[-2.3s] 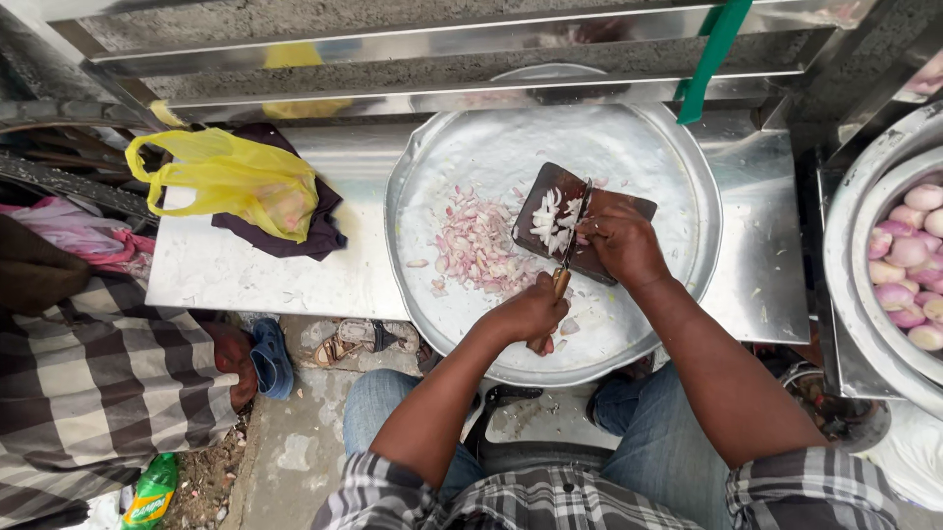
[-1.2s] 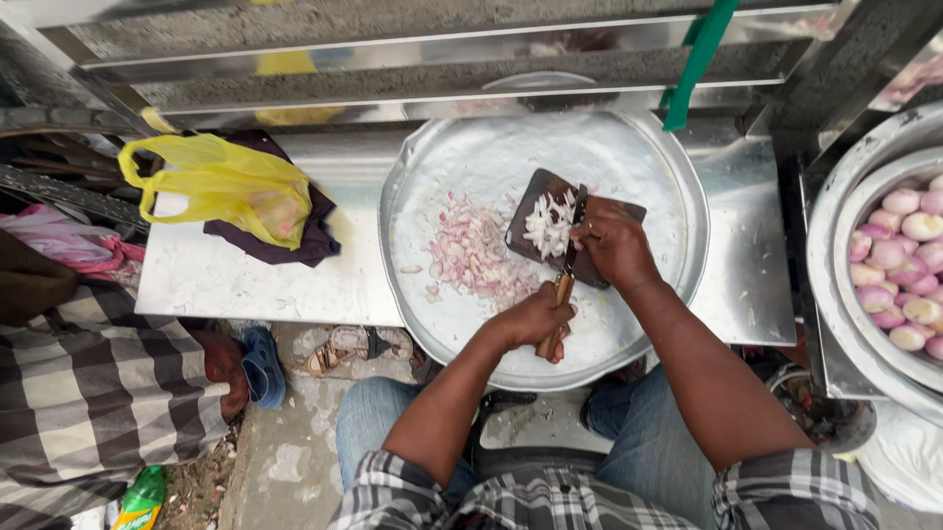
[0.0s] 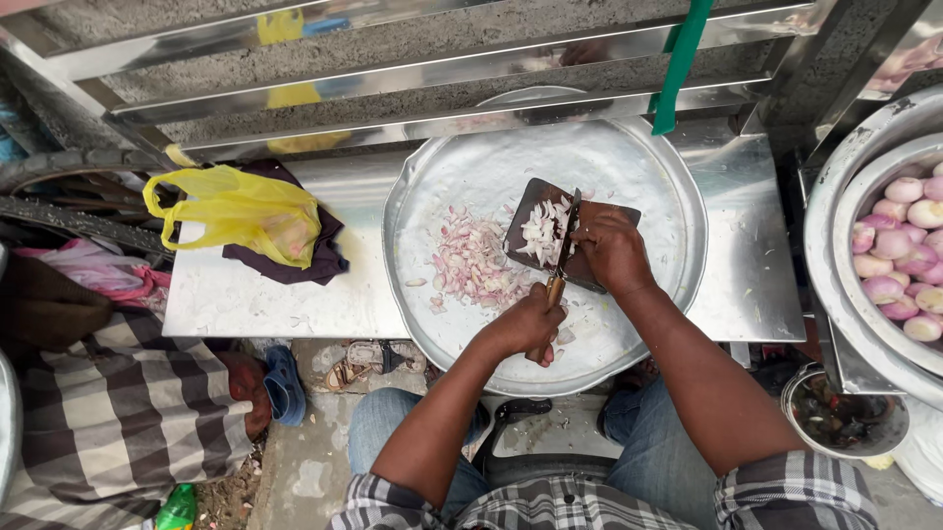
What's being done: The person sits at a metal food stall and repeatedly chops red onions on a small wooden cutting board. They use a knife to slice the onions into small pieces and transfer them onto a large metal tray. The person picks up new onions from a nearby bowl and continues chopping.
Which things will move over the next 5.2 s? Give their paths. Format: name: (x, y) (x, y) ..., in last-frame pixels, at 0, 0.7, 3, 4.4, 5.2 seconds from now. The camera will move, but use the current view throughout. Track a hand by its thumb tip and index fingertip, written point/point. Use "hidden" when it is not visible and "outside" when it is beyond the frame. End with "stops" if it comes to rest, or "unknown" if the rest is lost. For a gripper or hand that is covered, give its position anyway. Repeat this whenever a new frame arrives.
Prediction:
wooden-handled knife: (561, 265) (499, 286) (548, 320) (537, 292) (548, 279)
dark wooden cutting board: (572, 236) (570, 233) (572, 256) stops
partly chopped red onion: (550, 233) (531, 291) hidden hidden hidden
left hand: (566, 306)/(552, 305) (515, 322)/(496, 322) (549, 360)/(534, 357) (541, 332)/(527, 331) (553, 317)/(538, 321)
right hand: (582, 234)/(575, 228) (598, 222)/(613, 185) unknown

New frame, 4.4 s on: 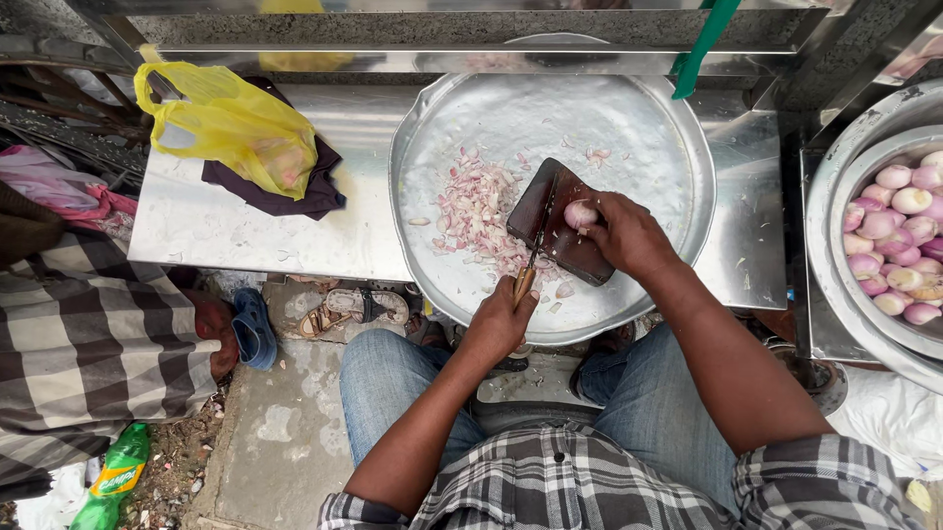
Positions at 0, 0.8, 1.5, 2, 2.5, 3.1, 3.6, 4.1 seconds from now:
wooden-handled knife: (535, 255) (548, 243) (559, 240) (561, 249) (568, 249) (561, 258) (549, 248) (549, 259)
left hand: (536, 295)/(520, 294) (550, 281)/(532, 285) (554, 280)/(535, 271) (562, 287)/(541, 279) (569, 288)/(546, 280) (562, 301)/(542, 298) (553, 295)/(534, 292) (555, 299)/(536, 292)

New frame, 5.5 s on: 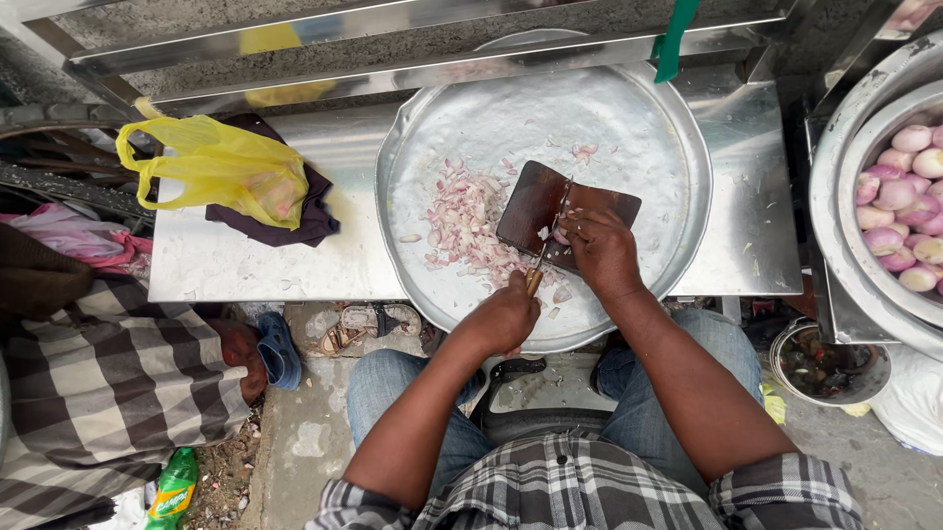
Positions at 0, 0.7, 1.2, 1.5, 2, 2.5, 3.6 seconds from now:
left hand: (537, 297)/(520, 290) (543, 297)/(523, 283) (547, 304)/(532, 293) (550, 300)/(532, 292) (554, 300)/(537, 290) (557, 301)/(542, 292) (538, 293)/(517, 280)

